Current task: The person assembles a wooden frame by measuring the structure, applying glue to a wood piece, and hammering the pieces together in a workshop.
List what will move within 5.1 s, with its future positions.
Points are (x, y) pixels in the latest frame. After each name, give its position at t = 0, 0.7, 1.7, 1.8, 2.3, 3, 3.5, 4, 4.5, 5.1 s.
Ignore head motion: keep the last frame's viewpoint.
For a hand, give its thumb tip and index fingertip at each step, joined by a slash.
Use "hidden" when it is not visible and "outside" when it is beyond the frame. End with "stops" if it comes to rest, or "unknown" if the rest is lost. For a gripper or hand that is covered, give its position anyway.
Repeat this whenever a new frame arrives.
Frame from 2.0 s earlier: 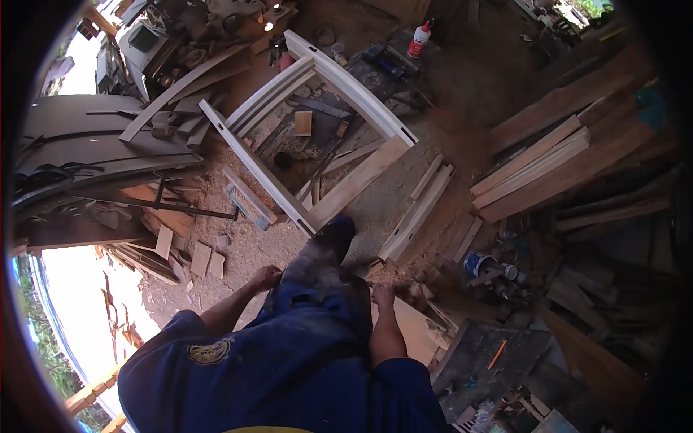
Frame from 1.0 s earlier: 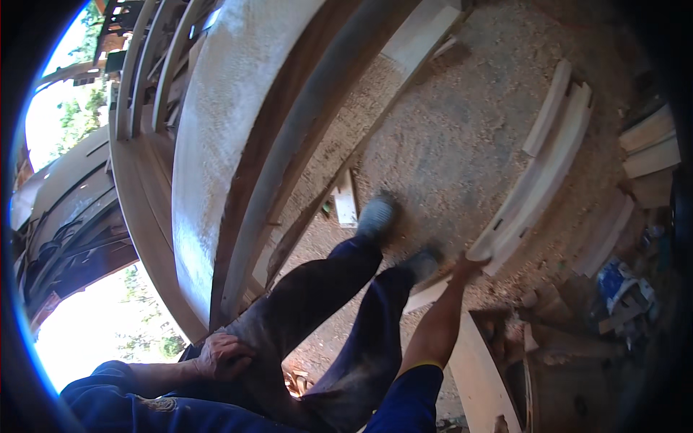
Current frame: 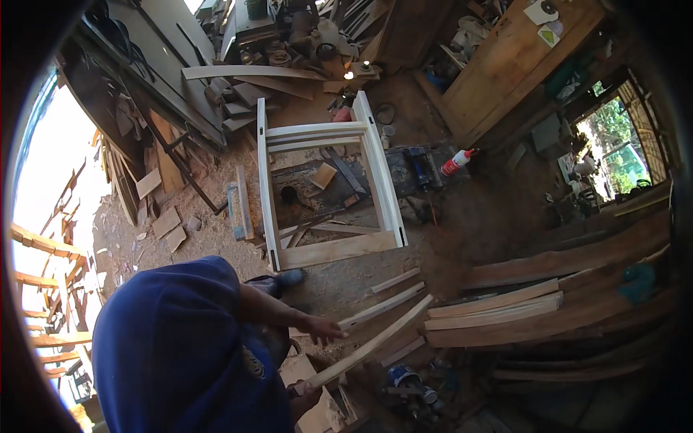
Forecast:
long pale wooden rail with mortise slots: (370, 345) (383, 210) (310, 190) stops
left hand: (348, 335)/(341, 339) (394, 232)/(377, 205) (311, 202)/(310, 182) (310, 201)/(310, 179) (335, 218)/(332, 193) (375, 291)/(365, 298) (385, 295)/(376, 300) (386, 304)/(380, 310) (357, 316)/(347, 316) (356, 307)/(348, 303)
right hand: (319, 385)/(312, 377) (319, 344)/(348, 333) (415, 323)/(419, 318) (412, 318)/(415, 310) (425, 257)/(425, 251) (426, 192)/(425, 189) (441, 166)/(440, 165) (425, 210)/(424, 209) (388, 258)/(386, 255) (364, 228)/(364, 225)

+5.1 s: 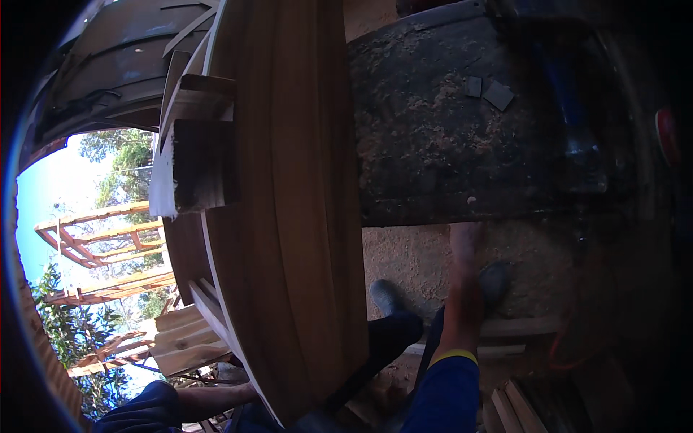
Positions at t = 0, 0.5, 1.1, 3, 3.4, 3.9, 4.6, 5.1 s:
short wooden slat with tenon ends: (514, 327) hidden hidden (604, 202) (490, 76) (497, 95) hidden hidden
short wooden slat with tenon ends: hidden hidden hidden (546, 297) (457, 109) (495, 178) (79, 350) (79, 350)
left hand: (291, 385)/(293, 371) (305, 382)/(305, 368) (304, 389)/(304, 375) (307, 390)/(320, 379) outside/(307, 428) outside/(297, 429) unknown
right hand: (455, 214)/(462, 205) (500, 191)/(505, 184) (501, 199)/(507, 192) outside/(535, 427) (482, 255)/(524, 199) (517, 217)/(541, 196) unknown

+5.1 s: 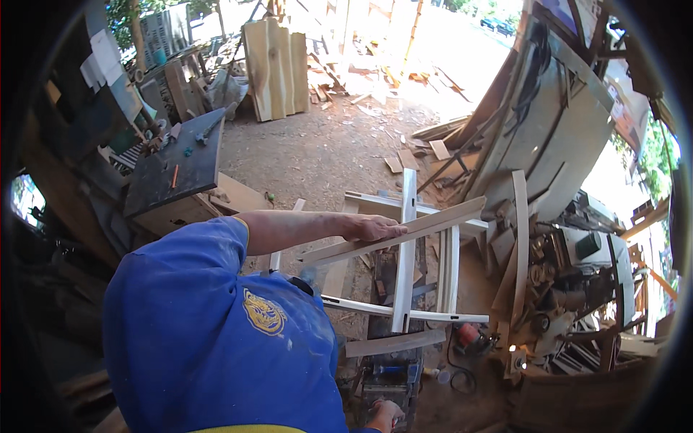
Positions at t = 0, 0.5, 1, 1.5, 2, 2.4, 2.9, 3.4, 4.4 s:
short wooden slat with tenon ends: (395, 233) (337, 233) (342, 231) (314, 250) stops
red and white glue bottle: (377, 419) (373, 423) (423, 395) (507, 281) (489, 238) (485, 236) (479, 227) stops
left hand: (407, 230)/(398, 244) (356, 241)/(355, 234) (356, 221)/(352, 248) (332, 238)/(325, 274) (324, 243)/(315, 277) (316, 246)/(316, 276) (313, 241)/(314, 274) stops
right hand: (374, 410)/(385, 411) (362, 412)/(362, 412) (410, 407)/(428, 381) (495, 290)/(530, 264) (493, 235)/(497, 226) (487, 238)/(497, 220) (476, 223)/(492, 215) (480, 218)/(489, 213) (480, 224)/(483, 213)

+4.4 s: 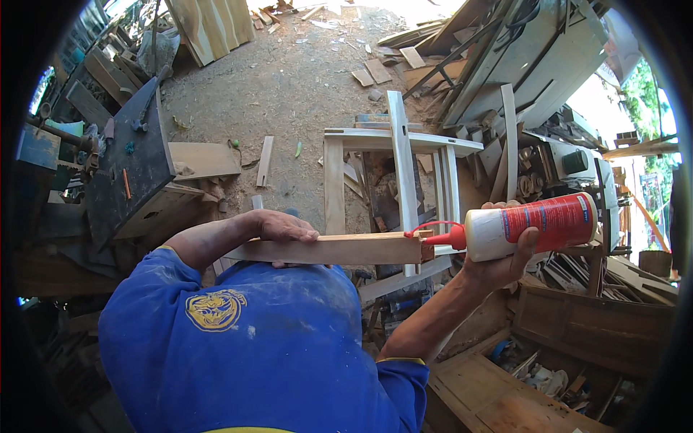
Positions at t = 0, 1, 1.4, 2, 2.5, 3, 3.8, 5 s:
short wooden slat with tenon ends: (325, 250) (321, 246) (321, 250) (326, 241) (304, 234) (299, 216) (298, 213) (293, 107)
red and white glue bottle: (526, 227) (519, 244) (509, 247) (532, 243) (531, 249) (531, 273) (496, 248) (503, 254)
left hand: (317, 240)/(327, 265) (319, 233)/(323, 260) (316, 240)/(315, 263) (313, 249)/(318, 241) (296, 255)/(308, 218) (304, 242)/(318, 210) (309, 242)/(320, 206) (289, 159)/(300, 124)
right hand: (535, 235)/(527, 201) (507, 243)/(539, 211) (487, 252)/(527, 215) (543, 246)/(536, 217) (548, 269)/(541, 233) (524, 274)/(541, 252) (476, 244)/(508, 232) (516, 261)/(512, 242)

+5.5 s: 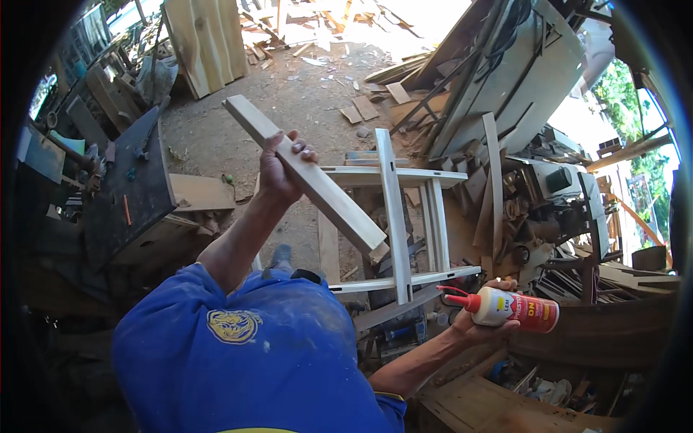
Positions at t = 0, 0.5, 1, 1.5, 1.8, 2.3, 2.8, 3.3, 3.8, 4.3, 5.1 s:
short wooden slat with tenon ends: (307, 175) (332, 199) (331, 201) (334, 201) (337, 202) (338, 203) (337, 204) (323, 190) (316, 187) stops
red and white glue bottle: (513, 311) (503, 301) (497, 288) (495, 288) (502, 285) (498, 284) (497, 282) (519, 268) (486, 240) (475, 245) (472, 240)
left hand: (281, 132)/(295, 134) (310, 155)/(317, 164) (307, 158)/(313, 167) (310, 158)/(318, 166) (311, 157)/(320, 166) (313, 158)/(323, 166) (311, 159)/(317, 169) (297, 146)/(308, 153) (301, 145)/(311, 149) (299, 149)/(309, 152) (304, 151)/(312, 154)
right hand: (519, 325)/(523, 286) (490, 321)/(528, 267) (478, 317)/(523, 255) (477, 317)/(520, 253) (485, 297)/(520, 247) (487, 304)/(518, 250) (492, 300)/(515, 249) (519, 274)/(516, 247) (475, 243)/(501, 228) (457, 246)/(497, 233) (457, 237)/(494, 232)

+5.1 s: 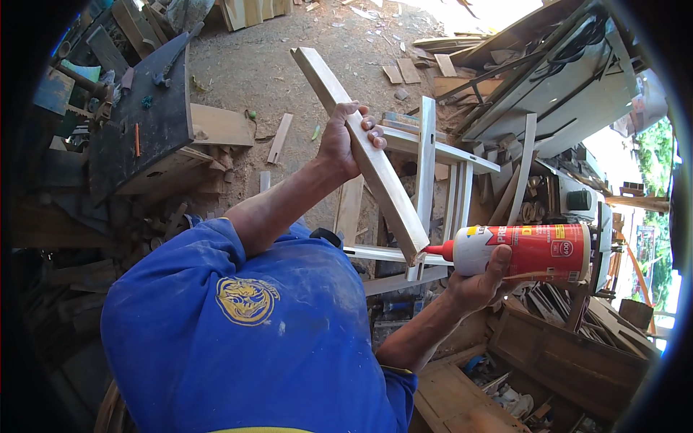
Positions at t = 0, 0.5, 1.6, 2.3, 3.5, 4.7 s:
short wooden slat with tenon ends: (363, 152) (368, 136) (362, 144) (329, 137) (304, 101) (340, 89)
red and white glue bottle: (518, 252) (529, 280) (493, 266) (442, 320) hidden (384, 326)
left hand: (360, 105)/(367, 110) (346, 94)/(358, 103) (363, 108)/(353, 109) (315, 91)/(321, 101) (301, 66)/(300, 74) (346, 68)/(337, 69)
right hand: (510, 247)/(535, 249) (540, 283)/(531, 261) (479, 259)/(514, 258) (453, 321)/(446, 314) (374, 283)/(368, 280) (378, 230)/(378, 228)

